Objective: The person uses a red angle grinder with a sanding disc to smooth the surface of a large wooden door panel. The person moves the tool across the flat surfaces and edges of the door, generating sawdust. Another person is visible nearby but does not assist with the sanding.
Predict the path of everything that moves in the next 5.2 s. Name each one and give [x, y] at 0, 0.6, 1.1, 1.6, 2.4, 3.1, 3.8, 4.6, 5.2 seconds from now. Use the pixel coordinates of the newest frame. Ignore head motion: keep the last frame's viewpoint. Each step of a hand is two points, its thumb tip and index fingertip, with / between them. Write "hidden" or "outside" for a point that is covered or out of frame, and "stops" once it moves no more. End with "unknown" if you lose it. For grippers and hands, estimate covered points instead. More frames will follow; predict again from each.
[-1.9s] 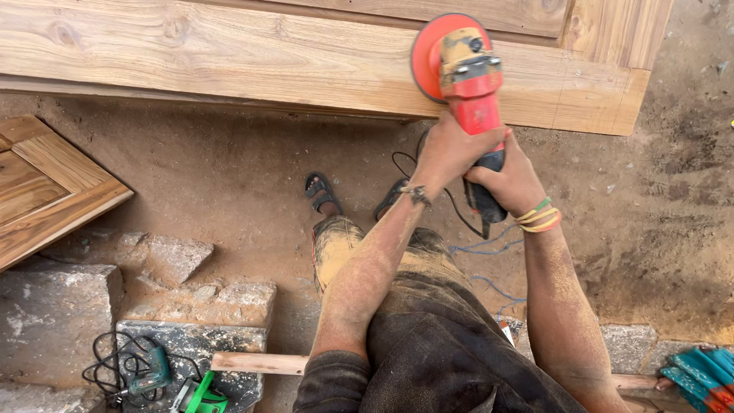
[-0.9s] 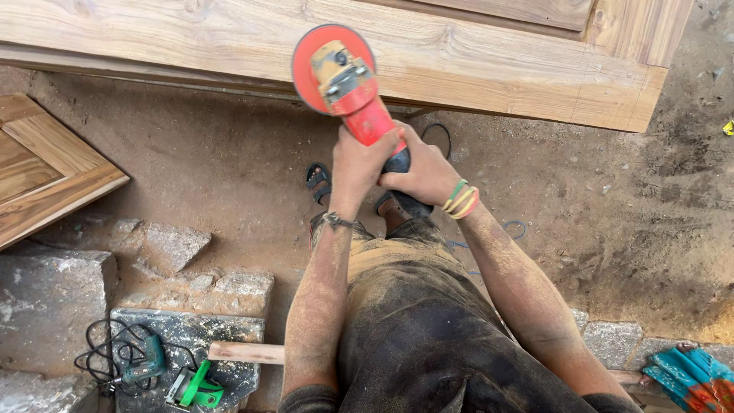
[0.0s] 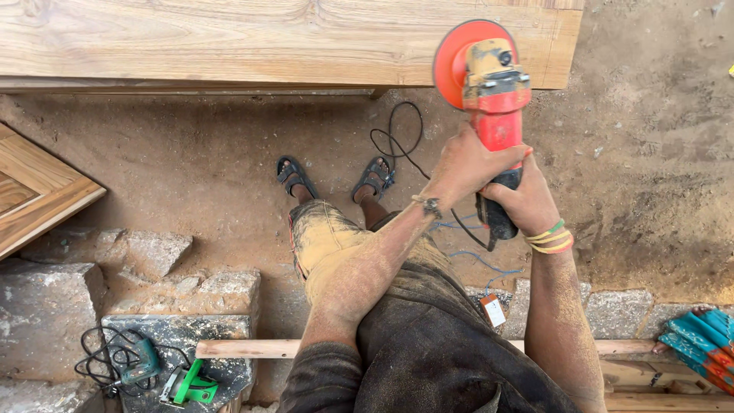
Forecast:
red angle grinder with sanding disc: [498, 111] [533, 131] [345, 108] [151, 116] [400, 120] [519, 140] [550, 149] [481, 143] [299, 116]
left hand: [526, 152]/[490, 136] [548, 179]/[530, 153] [366, 152]/[350, 134] [182, 136]/[176, 130] [427, 156]/[395, 130] [543, 180]/[512, 154] [570, 191]/[534, 160] [501, 185]/[460, 160] [331, 148]/[311, 135]
right hand: [485, 188]/[500, 156] [499, 196]/[508, 172] [333, 181]/[342, 157] [177, 186]/[195, 138] [399, 199]/[424, 156] [500, 212]/[519, 183] [519, 212]/[530, 192] [459, 210]/[468, 184] [311, 194]/[333, 145]

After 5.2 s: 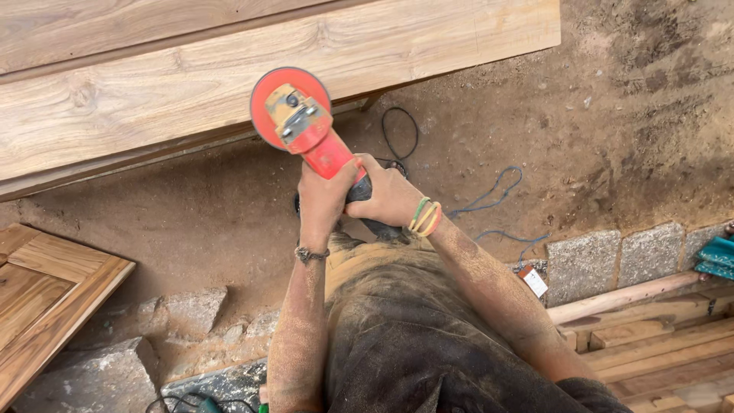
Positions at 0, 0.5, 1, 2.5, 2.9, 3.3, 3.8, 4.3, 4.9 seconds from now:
red angle grinder with sanding disc: [317, 142] [469, 109] [575, 92] [295, 138] [347, 104] [499, 68] [509, 63] [572, 34] [506, 85]
left hand: [354, 163]/[331, 156] [510, 130]/[468, 121] [612, 123]/[560, 114] [333, 156]/[308, 150] [385, 117]/[354, 120] [545, 86]/[490, 90] [550, 84]/[496, 85] [610, 60]/[555, 67] [554, 105]/[503, 103]
right hand: [348, 211]/[354, 160] [490, 180]/[494, 133] [572, 165]/[579, 136] [331, 202]/[335, 158] [382, 168]/[383, 123] [515, 137]/[521, 96] [517, 136]/[530, 100] [572, 108]/[573, 85] [520, 154]/[526, 122]

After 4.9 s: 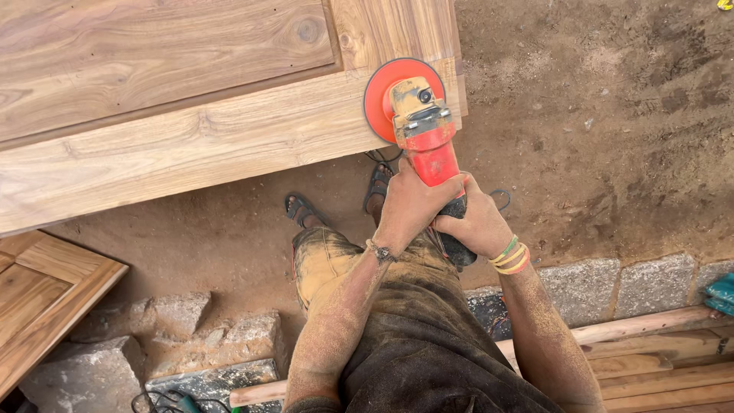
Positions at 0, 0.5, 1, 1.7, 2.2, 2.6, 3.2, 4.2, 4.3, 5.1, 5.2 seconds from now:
red angle grinder with sanding disc: [429, 145] [489, 137] [481, 135] [308, 155] [423, 133] [469, 140] [271, 180] [394, 182] [352, 192] [15, 253] [13, 238]
left hand: [467, 179]/[428, 161] [516, 180]/[466, 158] [512, 178]/[460, 160] [343, 180]/[316, 168] [452, 168]/[417, 148] [493, 187]/[466, 164] [308, 202]/[292, 187] [411, 234]/[402, 198] [372, 242]/[356, 206] [29, 268]/[40, 250] [22, 259]/[31, 239]
right hand: [437, 220]/[453, 182] [479, 213]/[496, 180] [474, 212]/[490, 181] [334, 226]/[349, 183] [430, 212]/[450, 172] [459, 217]/[463, 187] [306, 249]/[320, 199] [386, 251]/[394, 226] [345, 265]/[354, 240] [69, 313]/[67, 254] [77, 294]/[72, 234]

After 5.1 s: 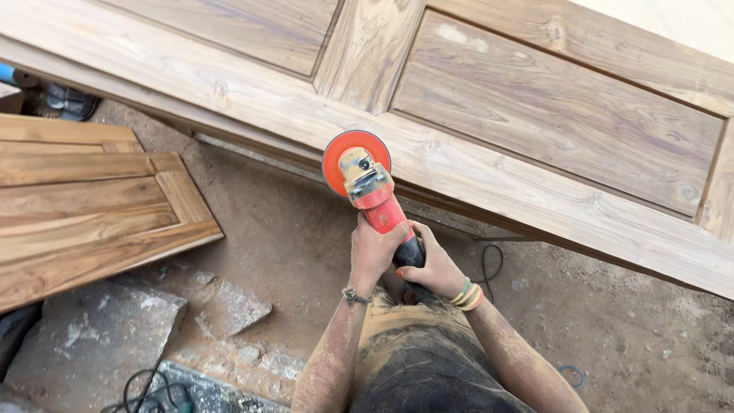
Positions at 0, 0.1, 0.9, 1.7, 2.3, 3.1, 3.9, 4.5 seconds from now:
red angle grinder with sanding disc: [376, 201] [391, 190] [424, 130] [422, 133] [435, 132] [557, 181] [702, 225] [585, 203]
left hand: [408, 221]/[378, 208] [424, 213]/[393, 197] [455, 152]/[422, 155] [441, 146]/[417, 149] [457, 147]/[435, 150] [595, 205]/[542, 198] outside/[681, 240] [615, 228]/[573, 215]
right hand: [398, 274]/[403, 224] [411, 262]/[421, 211] [432, 193]/[440, 158] [426, 190]/[438, 164] [437, 188]/[449, 163] [562, 239]/[570, 200] [692, 279]/[700, 252] [579, 258]/[578, 238]

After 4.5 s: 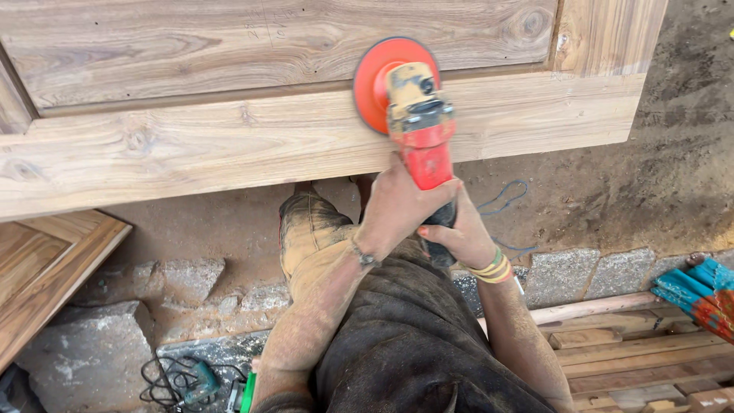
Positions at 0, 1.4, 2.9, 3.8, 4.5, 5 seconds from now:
red angle grinder with sanding disc: [424, 143] [461, 88] [126, 86] [534, 66] [348, 104] [238, 116]
left hand: [455, 183]/[414, 163] [495, 134]/[462, 110] [179, 114]/[177, 103] [558, 121]/[531, 105] [371, 154]/[356, 129] [267, 152]/[249, 129]
right hand: [420, 229]/[430, 186] [458, 183]/[469, 143] [189, 179]/[186, 111] [510, 159]/[519, 126] [342, 193]/[355, 149] [263, 208]/[280, 154]

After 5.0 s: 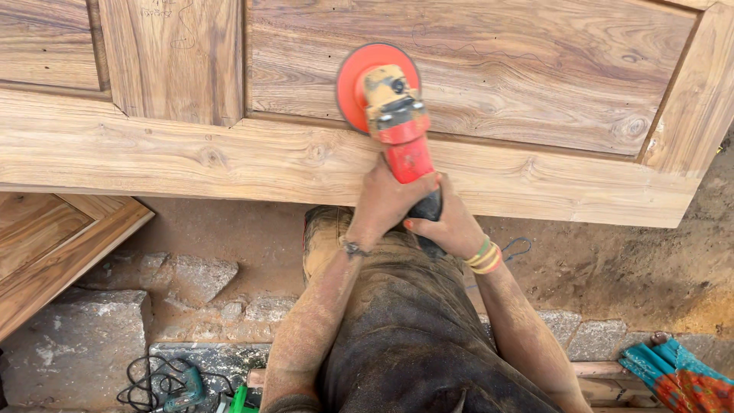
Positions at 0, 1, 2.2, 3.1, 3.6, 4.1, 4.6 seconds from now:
red angle grinder with sanding disc: [404, 140] [519, 166] [326, 75] [386, 78] [484, 101] [560, 117] [655, 137]
left hand: [435, 177]/[406, 152] [542, 209]/[509, 182] [360, 111]/[336, 99] [425, 113]/[393, 95] [529, 136]/[485, 116] [605, 153]/[557, 130] [684, 179]/[641, 157]
right hand: [408, 224]/[423, 178] [503, 243]/[516, 210] [342, 166]/[353, 118] [406, 172]/[416, 123] [500, 186]/[505, 140] [566, 199]/[572, 157] [633, 211]/[636, 189]

